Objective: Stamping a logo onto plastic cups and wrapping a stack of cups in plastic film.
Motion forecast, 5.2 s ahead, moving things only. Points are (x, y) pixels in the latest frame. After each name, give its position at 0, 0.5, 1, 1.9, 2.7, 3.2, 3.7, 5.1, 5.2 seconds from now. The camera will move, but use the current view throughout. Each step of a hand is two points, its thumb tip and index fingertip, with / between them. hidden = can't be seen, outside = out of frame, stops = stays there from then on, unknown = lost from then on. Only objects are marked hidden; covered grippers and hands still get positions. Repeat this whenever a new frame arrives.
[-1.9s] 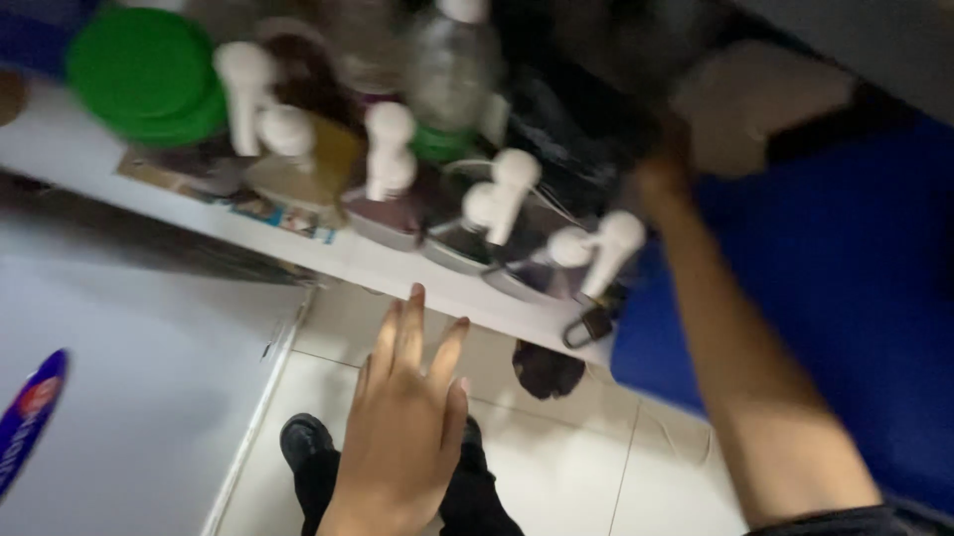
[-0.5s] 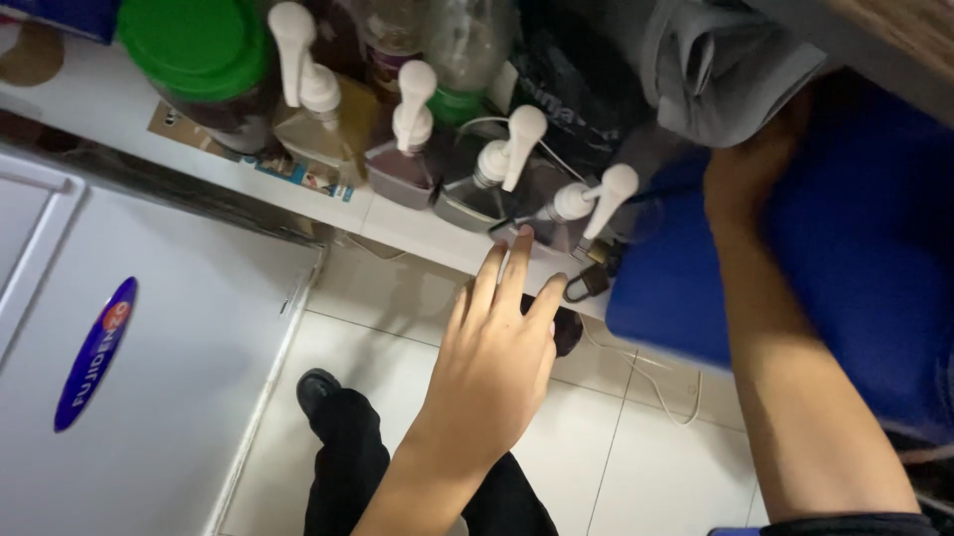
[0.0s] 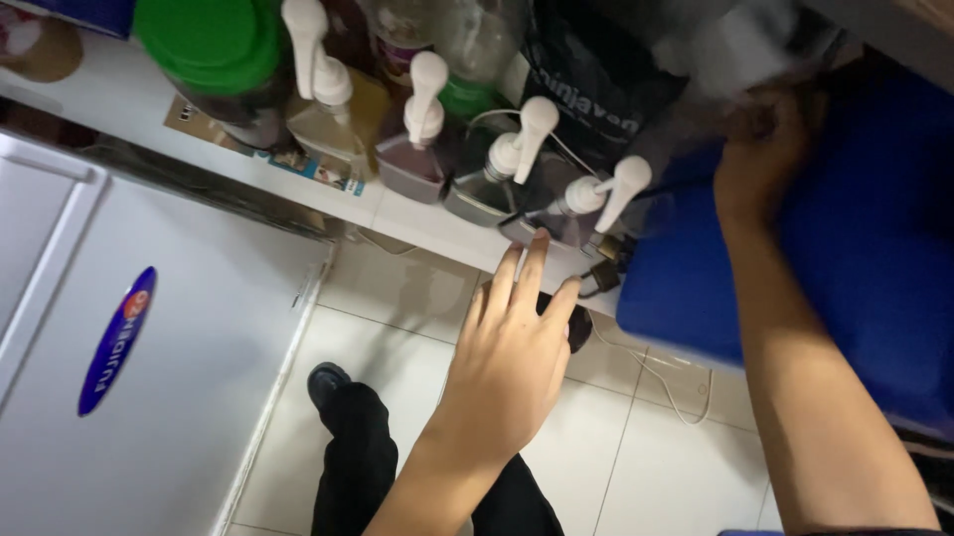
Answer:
left hand: (563, 335)/(572, 282) (363, 250)/(374, 156) (300, 290)/(286, 218) (347, 336)/(315, 285) outside outside unknown
right hand: (740, 117)/(740, 101) (660, 71)/(651, 80) (568, 27)/(566, 16) (626, 161)/(624, 155) outside unknown

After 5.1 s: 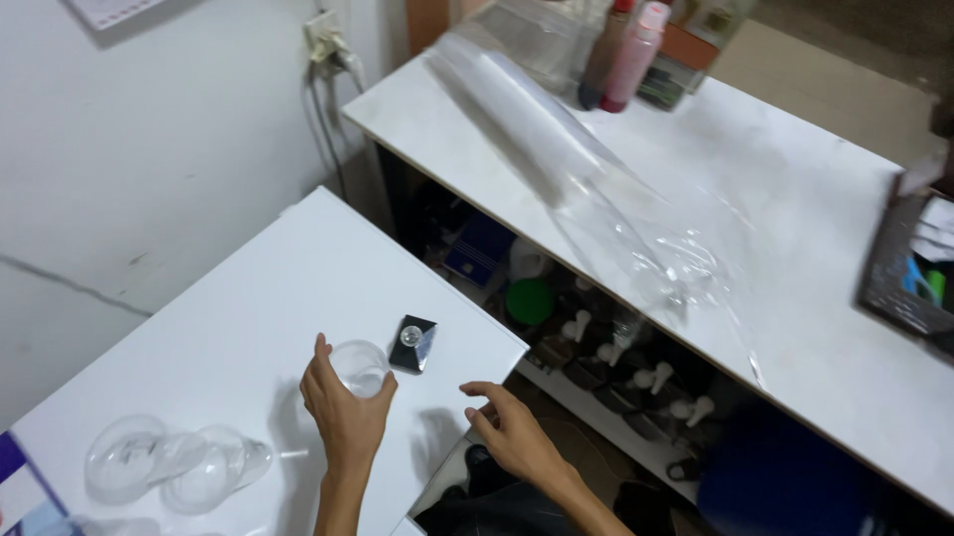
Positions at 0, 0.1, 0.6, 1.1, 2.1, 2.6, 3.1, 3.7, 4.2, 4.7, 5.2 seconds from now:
clear plastic cup: (358, 371) (398, 374) (478, 385) (383, 391) (398, 384) stops
long stack of cups in a clear plastic sleeve: (525, 127) (525, 127) (525, 127) (525, 127) (525, 127) (525, 127) (533, 129) (529, 127) (531, 124) (553, 157) (555, 158)
left hand: (394, 379)/(318, 337) (431, 389)/(362, 334) (509, 414)/(478, 344) (411, 405)/(372, 364) (473, 376)/(421, 350) (582, 278)/(563, 246) (535, 179)/(555, 146) (535, 177)/(556, 142) (525, 174)/(532, 118) (550, 176)/(541, 145) (556, 182)/(542, 150)
right hand: (467, 412)/(466, 388) (477, 425)/(478, 392) (572, 432)/(579, 391) (571, 437)/(570, 405) (672, 325)/(667, 296) (605, 229)/(598, 209) (600, 226)/(588, 215) (553, 218)/(559, 202) (540, 196)/(536, 198) (576, 244)/(575, 242) (608, 243)/(594, 254)

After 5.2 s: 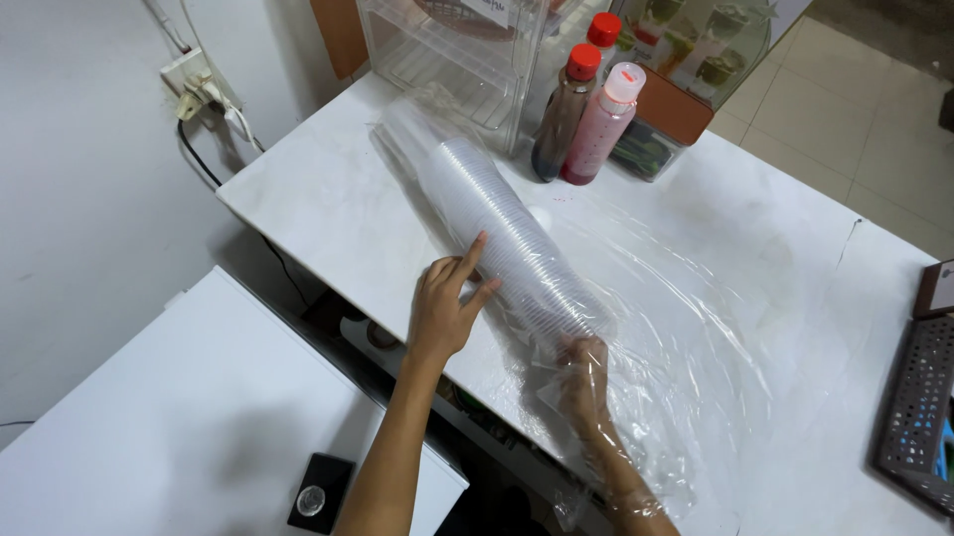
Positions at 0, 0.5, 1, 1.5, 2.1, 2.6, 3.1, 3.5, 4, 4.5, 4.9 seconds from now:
long stack of cups in a clear plastic sleeve: (504, 238) (498, 230) (501, 230) (483, 224) (487, 256) (481, 258) (478, 272) (463, 257) (465, 248) (485, 267) (487, 257)
short stack of clear plastic cups: hidden hidden hidden hidden hidden (617, 378) (640, 409) (609, 355) (610, 362) (623, 372) (626, 364)
left hand: (501, 286)/(483, 236) (556, 341)/(562, 334) (566, 373)/(579, 364) (566, 377)/(554, 343) (537, 326)/(546, 279) (550, 332)/(552, 284) (549, 334)/(551, 289) (557, 330)/(544, 296) (560, 332)/(571, 316) (576, 374)/(585, 355) (584, 375)/(583, 357)
right hand: (579, 341)/(562, 343) (576, 339)/(564, 345) (547, 305)/(524, 295) (527, 327)/(534, 324) (547, 362)/(544, 347) (612, 424)/(605, 402) (675, 468)/(664, 445) (615, 382)/(604, 367) (597, 391)/(588, 383) (599, 391)/(598, 374) (606, 379)/(604, 369)

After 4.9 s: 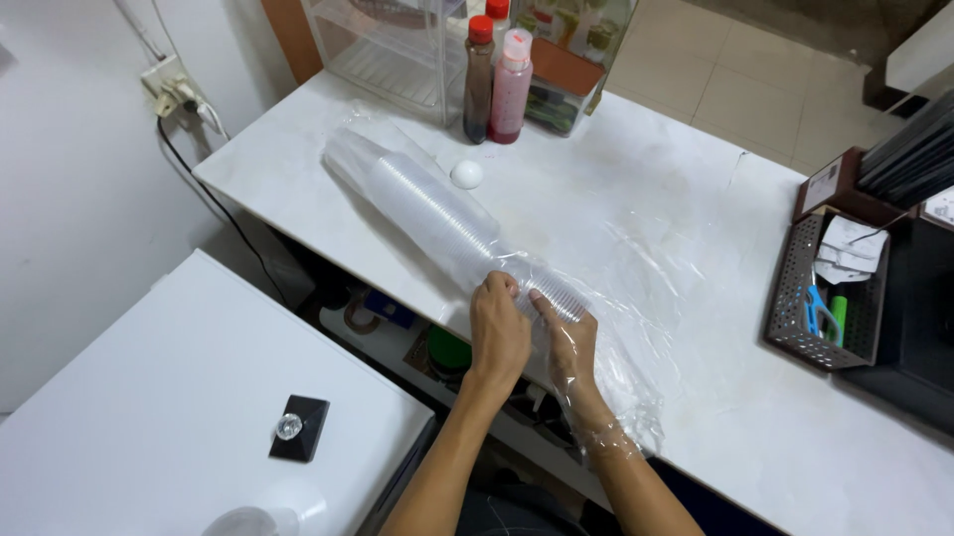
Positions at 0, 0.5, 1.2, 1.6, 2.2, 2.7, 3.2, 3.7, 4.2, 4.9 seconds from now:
long stack of cups in a clear plastic sleeve: (422, 205) (416, 213) (419, 219) (430, 216) (439, 224) (442, 222) (439, 219) (415, 203) (433, 196) (491, 204)
short stack of clear plastic cups: (552, 295) (556, 290) (573, 297) (588, 313) (597, 321) (589, 337) (591, 342) (561, 329) (571, 321) (547, 337)
left hand: (514, 303)/(511, 287) (514, 296)/(514, 292) (540, 295)/(540, 287) (545, 268)/(540, 270) (551, 317)/(551, 277) (526, 338)/(563, 288) (516, 314)/(557, 279) (473, 281)/(524, 258) (501, 296)/(526, 267) (540, 329)/(539, 268)
right hand: (530, 300)/(530, 296) (535, 299)/(536, 297) (552, 302)/(557, 311) (571, 322)/(575, 336) (592, 328)/(586, 335) (587, 360)/(581, 351) (586, 379)/(585, 363) (616, 416)/(607, 379) (584, 364)/(584, 344) (568, 320)/(551, 299)

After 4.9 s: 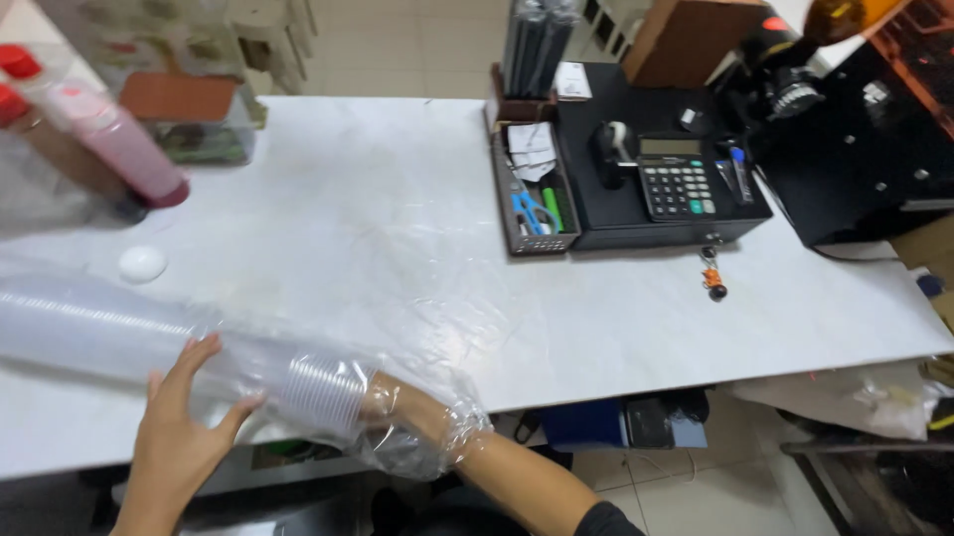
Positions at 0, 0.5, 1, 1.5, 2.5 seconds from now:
long stack of cups in a clear plastic sleeve: (89, 328) (188, 331) (228, 316) (262, 299) (148, 333)
short stack of clear plastic cups: (306, 384) (387, 405) (398, 397) (425, 397) (439, 416)
left hand: (263, 399)/(221, 343) (259, 391)/(224, 336) (421, 427)/(428, 386) (430, 372)/(430, 354) (339, 349)/(341, 347)
right hand: (310, 356)/(291, 344) (380, 408)/(364, 390) unknown

